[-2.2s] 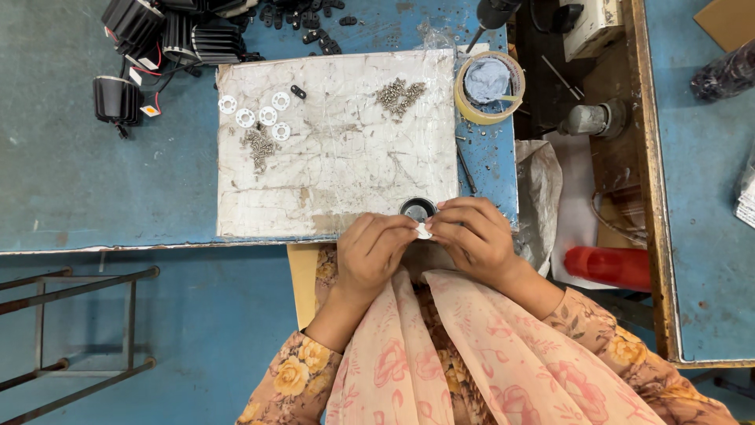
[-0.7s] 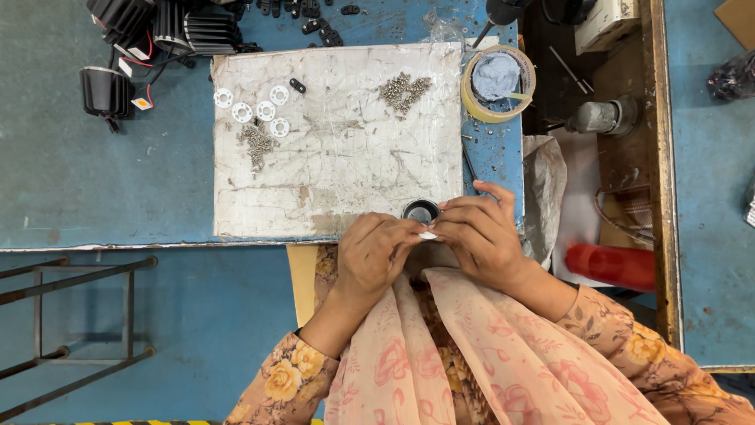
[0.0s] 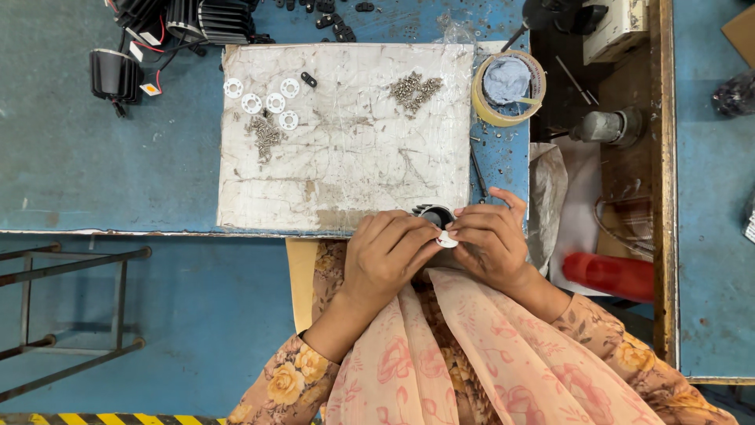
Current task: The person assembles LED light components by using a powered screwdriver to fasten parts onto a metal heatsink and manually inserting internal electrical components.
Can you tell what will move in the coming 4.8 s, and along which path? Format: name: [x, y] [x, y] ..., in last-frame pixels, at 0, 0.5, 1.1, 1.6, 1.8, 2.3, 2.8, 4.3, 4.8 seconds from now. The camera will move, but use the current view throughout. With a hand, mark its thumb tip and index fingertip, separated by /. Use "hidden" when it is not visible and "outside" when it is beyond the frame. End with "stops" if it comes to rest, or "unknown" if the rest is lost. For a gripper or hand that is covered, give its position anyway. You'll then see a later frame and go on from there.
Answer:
thin paste applicator strip: [526, 102] [526, 102] [526, 102] [526, 102] [526, 102] [526, 102] [526, 102] [528, 83] [526, 77]
right hand: [453, 233]/[458, 234] [448, 234]/[453, 233] [451, 230]/[455, 228] [449, 235]/[451, 228] [451, 233]/[449, 228] [450, 230]/[448, 225] [459, 233]/[468, 215] [537, 77]/[538, 73] [535, 70]/[538, 63]

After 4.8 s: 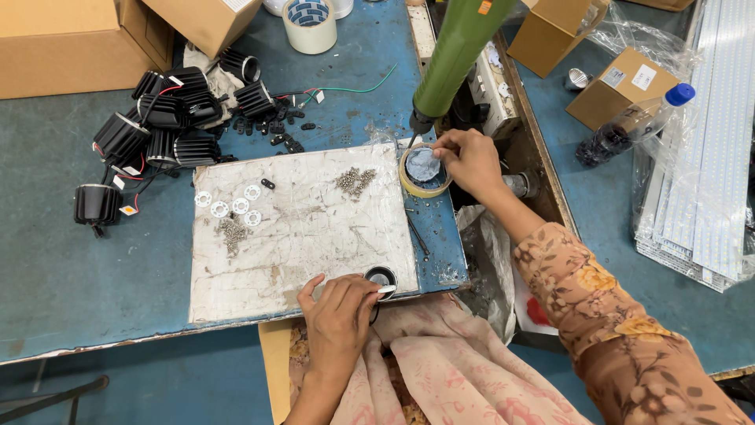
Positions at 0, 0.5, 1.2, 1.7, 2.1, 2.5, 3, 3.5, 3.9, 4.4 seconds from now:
thin paste applicator strip: [432, 157] [435, 163] [431, 153] [439, 145] [439, 142] [433, 146] [435, 150] [437, 149] [430, 141] [445, 146]
right hand: [437, 152]/[438, 147] [442, 158]/[440, 156] [436, 150]/[437, 143] [447, 132]/[449, 123] [451, 134]/[452, 126] [437, 140]/[439, 133] [446, 144]/[445, 141] [453, 142]/[452, 140] [446, 136]/[447, 132] [465, 142]/[463, 142]

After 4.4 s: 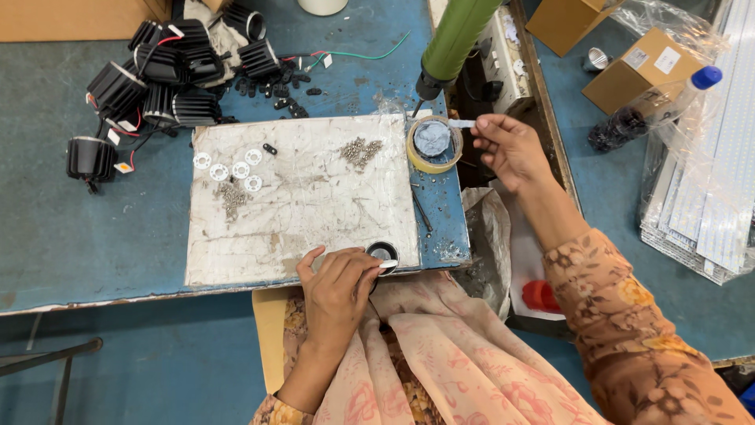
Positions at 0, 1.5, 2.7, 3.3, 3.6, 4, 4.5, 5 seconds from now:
thin paste applicator strip: [461, 123] [412, 261] [411, 266] [408, 267] [408, 263] [403, 260] stops
left hand: [377, 266]/[374, 264] [382, 276]/[375, 279] stops
right hand: [483, 120]/[481, 120] [431, 255]/[427, 246] [436, 262]/[432, 258] [433, 263]/[429, 259] [437, 258]/[429, 255] [430, 253]/[422, 250] stops

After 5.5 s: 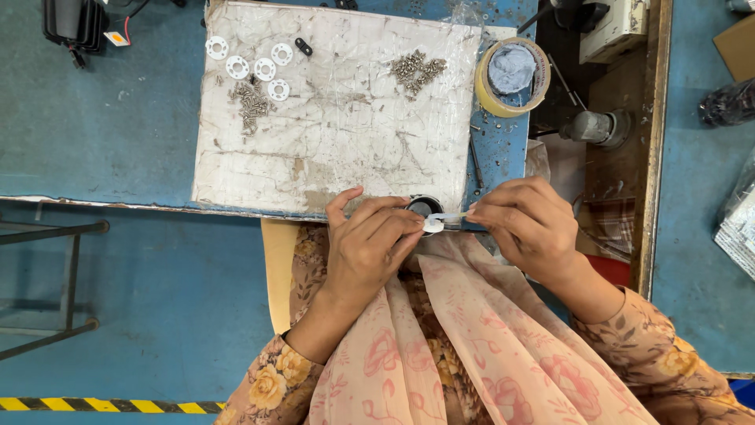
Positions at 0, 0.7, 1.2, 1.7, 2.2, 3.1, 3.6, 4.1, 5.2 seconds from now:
thin paste applicator strip: [449, 215] [454, 215] [453, 218] [452, 221] [454, 219] [444, 211] [446, 213] [446, 214] [484, 184]
right hand: [478, 213]/[477, 210] [481, 216]/[481, 209] [478, 218]/[476, 212] [490, 214]/[480, 212] [478, 209]/[476, 204] [473, 208]/[472, 203] [472, 211]/[473, 205] [474, 213]/[472, 207] [515, 180]/[515, 172]

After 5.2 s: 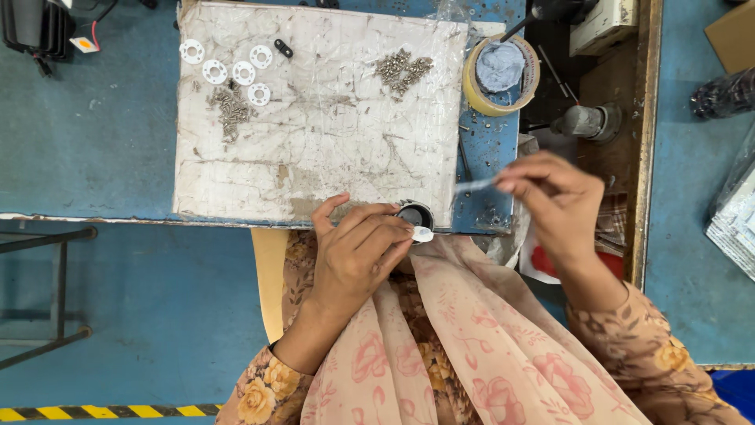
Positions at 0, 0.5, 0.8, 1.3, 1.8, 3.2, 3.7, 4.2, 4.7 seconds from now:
white round LED holder with chip: [422, 234] [420, 226] [418, 219] [419, 223] [417, 226] [416, 223] [415, 221] stops
thin paste applicator strip: [475, 185] [515, 86] [525, 125] stops
left hand: [409, 237]/[401, 239] [409, 232]/[402, 232] [408, 229]/[399, 229] [410, 231]/[400, 233] [406, 235]/[395, 234] [405, 225]/[400, 225] [399, 223]/[394, 219] stops
right hand: [507, 180]/[508, 172] [529, 82]/[528, 82] [491, 149]/[511, 120] [416, 247]/[434, 212] [417, 245]/[429, 216] [417, 245]/[420, 241] [416, 243]/[424, 219] [412, 249]/[421, 213] [411, 248]/[416, 214]

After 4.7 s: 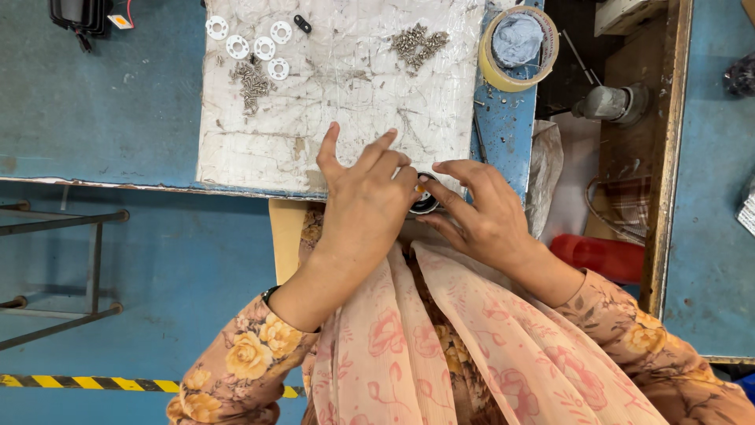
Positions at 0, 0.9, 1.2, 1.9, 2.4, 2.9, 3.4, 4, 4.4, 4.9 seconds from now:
white round LED holder with chip: [421, 191] [423, 192] [425, 197] [427, 203] [427, 202] [429, 206] stops
black round heatsink housing: [422, 195] [424, 196] [426, 200] [428, 206] [429, 207] [430, 210] stops
left hand: [414, 192]/[406, 185] [400, 208]/[415, 199] [401, 211]/[415, 203] [402, 220]/[416, 215] [399, 216]/[414, 215] [405, 217]/[415, 217] [402, 218]/[416, 217] [402, 216]/[417, 206] [406, 219]/[420, 213] [403, 220]/[418, 217]
right hand: [422, 217]/[427, 181] [429, 220]/[440, 192] [424, 233]/[449, 185] [424, 224]/[442, 188] [427, 223]/[444, 188] [425, 227]/[444, 192] stops

